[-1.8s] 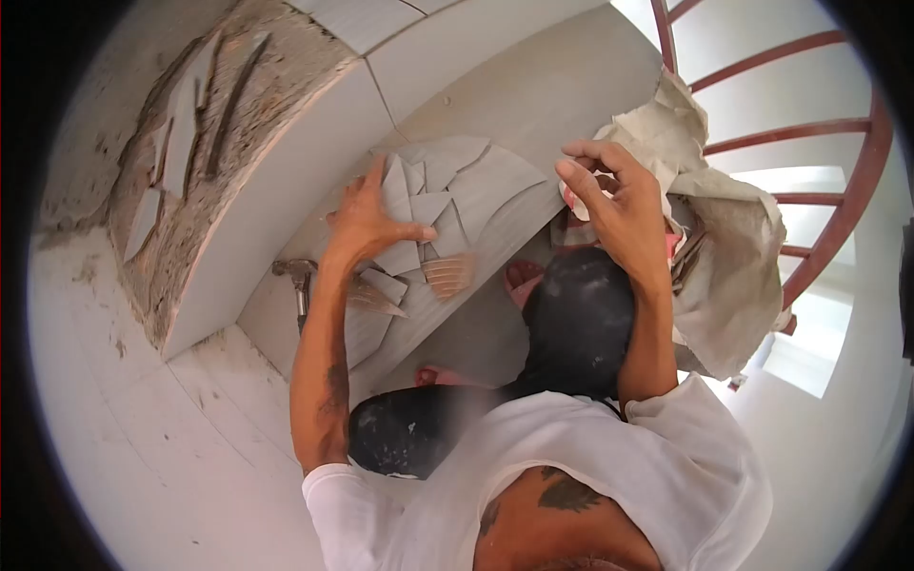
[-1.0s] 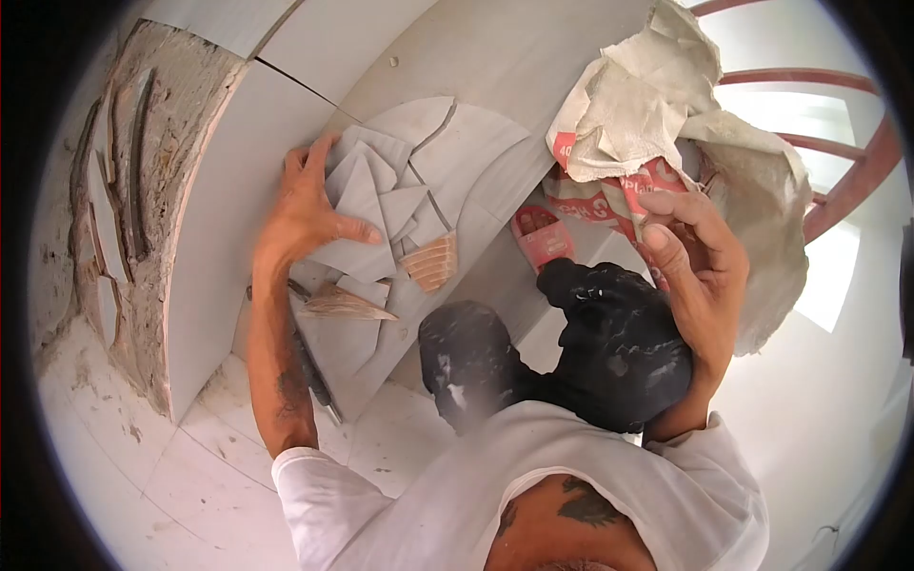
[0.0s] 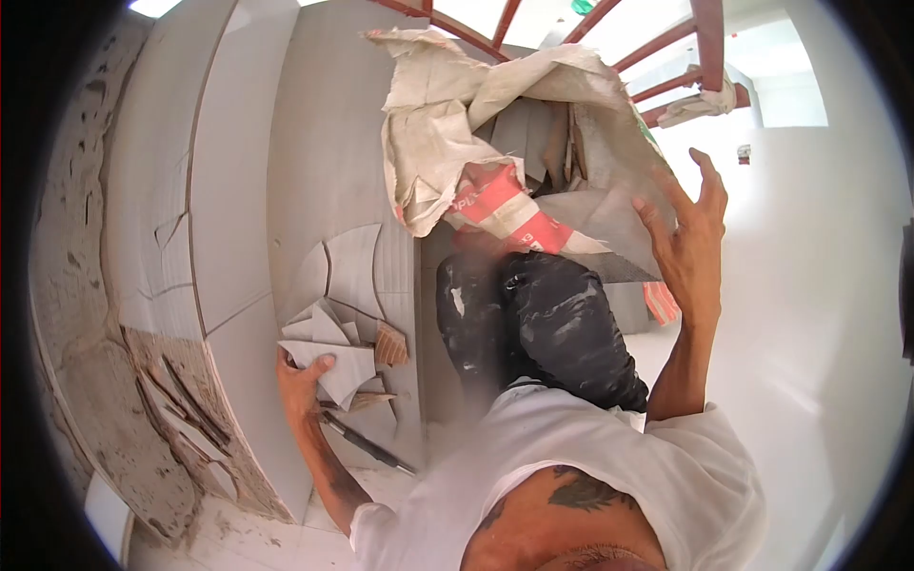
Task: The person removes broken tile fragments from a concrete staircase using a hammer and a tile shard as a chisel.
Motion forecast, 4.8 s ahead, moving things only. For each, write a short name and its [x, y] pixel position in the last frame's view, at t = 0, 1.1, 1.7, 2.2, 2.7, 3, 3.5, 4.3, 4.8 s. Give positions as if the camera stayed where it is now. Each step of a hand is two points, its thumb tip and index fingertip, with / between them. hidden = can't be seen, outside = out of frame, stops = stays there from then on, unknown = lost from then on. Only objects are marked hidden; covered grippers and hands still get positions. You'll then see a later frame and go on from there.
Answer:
beige sack with red print: [528, 150] [499, 104] [484, 110] [480, 130] [489, 130] [490, 134] [484, 129] [494, 128] [494, 142]
curved gray tile shards: [340, 268] [340, 268] [340, 268] [340, 268] [340, 268] [349, 275] [354, 260] [469, 175] hidden
left hand: [331, 358]/[301, 332] [506, 92]/[460, 30] [463, 195]/[506, 84] [358, 297]/[290, 267] [345, 293]/[295, 259] [316, 289]/[302, 283] [375, 285]/[323, 262] [491, 180]/[475, 181] [347, 290]/[333, 246]
right hand: [647, 199]/[660, 171] [657, 138]/[692, 90] [626, 93]/[644, 82] [630, 76]/[629, 78] [631, 81]/[628, 66] [630, 79]/[629, 66] [622, 76]/[620, 61] [628, 82]/[626, 72] [647, 68]/[648, 50]

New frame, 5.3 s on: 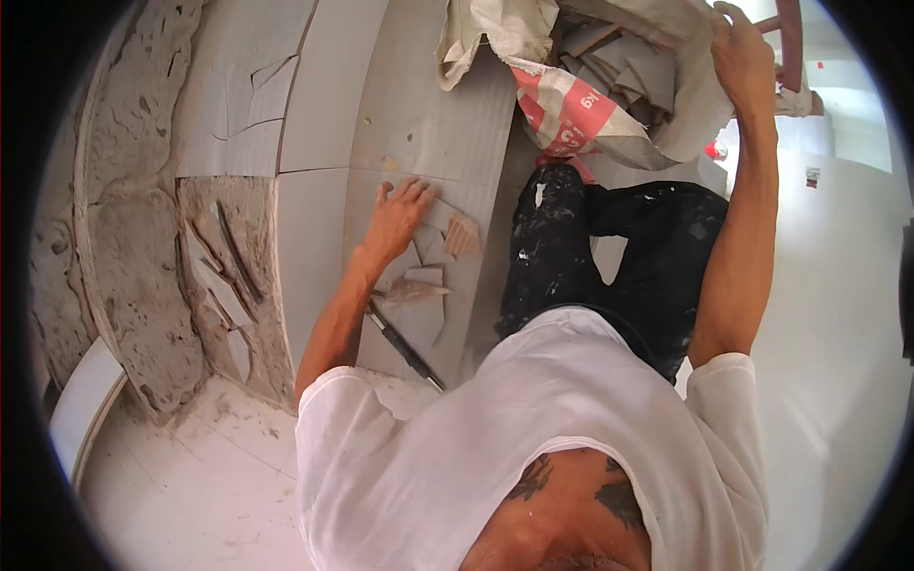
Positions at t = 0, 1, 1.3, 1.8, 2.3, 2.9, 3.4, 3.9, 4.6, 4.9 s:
beige sack with red print: [593, 74] [592, 92] [599, 90] [594, 90] [598, 75] [620, 71] [620, 55] [593, 67] [593, 43] [601, 22]
handful of gray tile shards: [417, 297] [426, 292] [424, 287] [411, 278] [414, 276] outside hidden hidden hidden hidden
ribbed terracotta tile shard: [460, 237] [460, 237] [460, 237] [460, 237] [460, 237] [460, 237] [460, 237] [468, 226] [456, 167] hidden
left hand: [408, 216]/[433, 187] [444, 317]/[406, 258] [436, 300]/[390, 257] [428, 284]/[390, 257] [431, 287]/[394, 261] outside [632, 19]/outside [484, 234]/[431, 216] [465, 178]/[448, 161] [622, 59]/outside
right hand: [726, 26]/[719, 7] [709, 26]/[720, 17] [705, 18]/[716, 15] [725, 23]/[719, 4] [724, 21]/[721, 14] [722, 15]/[723, 24] [735, 20]/[739, 10] [723, 16]/outside [714, 11]/outside [711, 7]/outside

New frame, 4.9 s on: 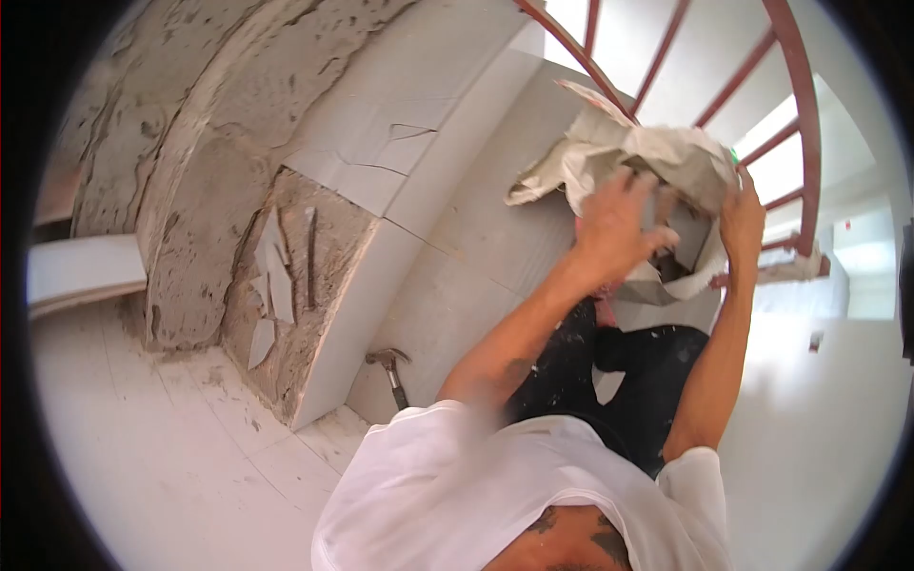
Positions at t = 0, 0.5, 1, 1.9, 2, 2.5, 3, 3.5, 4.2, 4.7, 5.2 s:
beige sack with red print: [657, 193] [642, 202] [641, 197] [639, 204] [638, 200] [624, 204] [623, 202] [633, 193] stops
rectangular tile fragment: [368, 186] [368, 186] [368, 186] [368, 186] [368, 186] [366, 168] [364, 149] [338, 186] [311, 232] stops
small brown tile shard: hidden hidden hidden hidden hidden hidden hidden hidden [289, 203] [276, 199] [270, 211]
left hand: [662, 226]/[645, 177] [597, 228]/[579, 186] [773, 468]/[798, 401] [424, 305]/[405, 294] [415, 307]/[393, 296] [427, 180]/[397, 141] [366, 146]/[351, 146] [342, 160]/[312, 140] [354, 149]/[350, 148] [273, 193]/[253, 196] [351, 172]/[321, 156]
right hand: [736, 189]/[742, 169] [723, 179]/[733, 166] [720, 177]/[734, 160] [727, 161]/[758, 157] [721, 152]/[747, 145] [608, 132]/[624, 115] [610, 133]/[621, 119] [491, 214]/[492, 181] [403, 253]/[399, 227] [372, 249]/[363, 232] [385, 235]/[374, 219]

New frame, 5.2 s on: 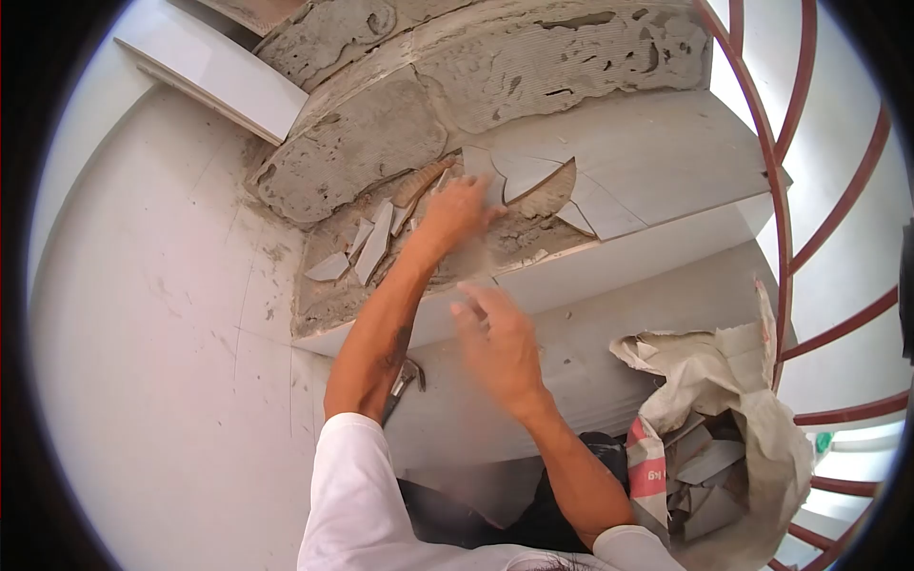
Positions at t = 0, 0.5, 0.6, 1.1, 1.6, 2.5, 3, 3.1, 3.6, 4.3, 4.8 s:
claw hammer: [400, 385] [400, 385] [400, 385] [400, 385] [400, 385] [400, 385] [390, 398] [391, 396] [392, 394] [359, 392] [391, 341]
steel chisel: [386, 272] [386, 272] [386, 272] [386, 272] [386, 272] [386, 272] [386, 272] [386, 272] [387, 270] [520, 198] [525, 203]
long ribbed tile shard: [481, 171] [391, 173] [369, 200] [361, 231] stops
triangular gray tile shard: [528, 173] [528, 173] [528, 173] [528, 172] [418, 208] stops
four-sided gray tile shard: [574, 217] [574, 217] [574, 217] [574, 217] [567, 218] [491, 233] stops
left hand: [502, 212]/[489, 176] [340, 175]/[335, 159] [309, 200]/[306, 192] [334, 389]/[335, 379] [372, 424]/[354, 406] [388, 431]/[371, 411] [386, 420]/[378, 404] [388, 419]/[379, 405] [386, 420]/[379, 408] [353, 416]/[350, 422] [382, 388]/[390, 390]
right hand: [459, 309]/[466, 284] [497, 263]/[511, 246] [493, 238]/[508, 216] [501, 197]/[515, 184] [561, 232]/[581, 195] [536, 193]/[554, 175] [449, 218]/[459, 196] [415, 269]/[406, 252] [387, 268]/[378, 266] [516, 212]/[495, 190] [524, 222]/[494, 201]

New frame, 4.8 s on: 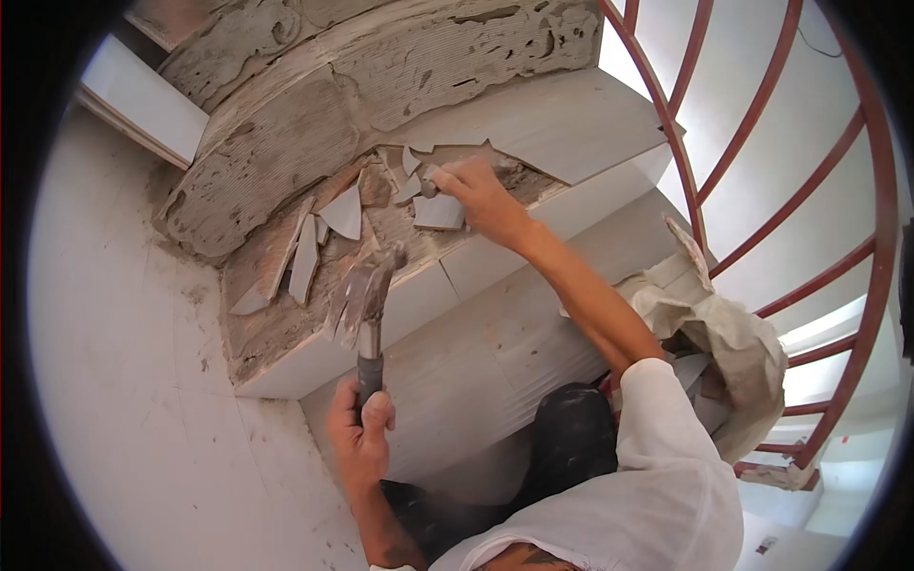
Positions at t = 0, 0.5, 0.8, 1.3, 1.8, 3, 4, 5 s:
claw hammer: [368, 340] [403, 320] [413, 334] [442, 305] [355, 355] [398, 333] [421, 341] [444, 315]
steel chisel: [464, 180] [478, 194] [490, 194] [490, 192] [489, 191] [496, 190] [497, 187] [511, 187]
left hand: [377, 392]/[381, 395] [414, 359]/[422, 371] [425, 372]/[428, 388] [474, 317]/[478, 321] [401, 331]/[426, 342] [434, 329]/[445, 341] [463, 328]/[467, 330] [472, 341]/[467, 346]
right hand: [463, 199]/[436, 181] [455, 212]/[445, 195] [465, 214]/[456, 199] [467, 216]/[466, 195] [479, 211]/[472, 194] [480, 207]/[470, 190] [481, 199]/[469, 157] [552, 173]/[572, 153]

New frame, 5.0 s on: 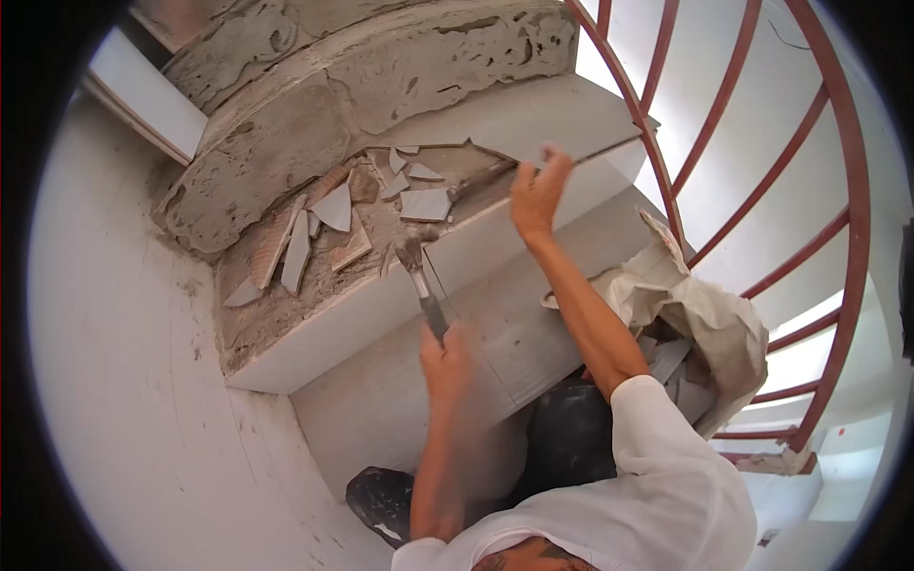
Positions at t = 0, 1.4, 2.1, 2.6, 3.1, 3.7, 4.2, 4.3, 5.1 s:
claw hammer: [427, 297] [447, 334] [510, 109] [535, 82] [507, 109] [375, 180] [292, 311] [291, 331] [338, 364]
large gray tile piece: [568, 131] [569, 130] [587, 136] [582, 141] [586, 138] [583, 136] [582, 140] [578, 138] [526, 105]
left hand: [455, 324]/[450, 329] [456, 374]/[453, 372] [514, 143]/[494, 153] [538, 98]/[513, 109] [508, 131]/[483, 142] [375, 221]/[372, 252] [299, 353]/[308, 375] [299, 371]/[307, 392] [345, 402]/[348, 422]
right hand: [526, 164]/[544, 145] [547, 159]/[553, 183] [564, 150]/[603, 163] [567, 150]/[606, 159] [568, 153]/[604, 159] [578, 150]/[586, 152] [575, 148]/[582, 157] [568, 146]/[581, 156] [519, 122]/[528, 117]

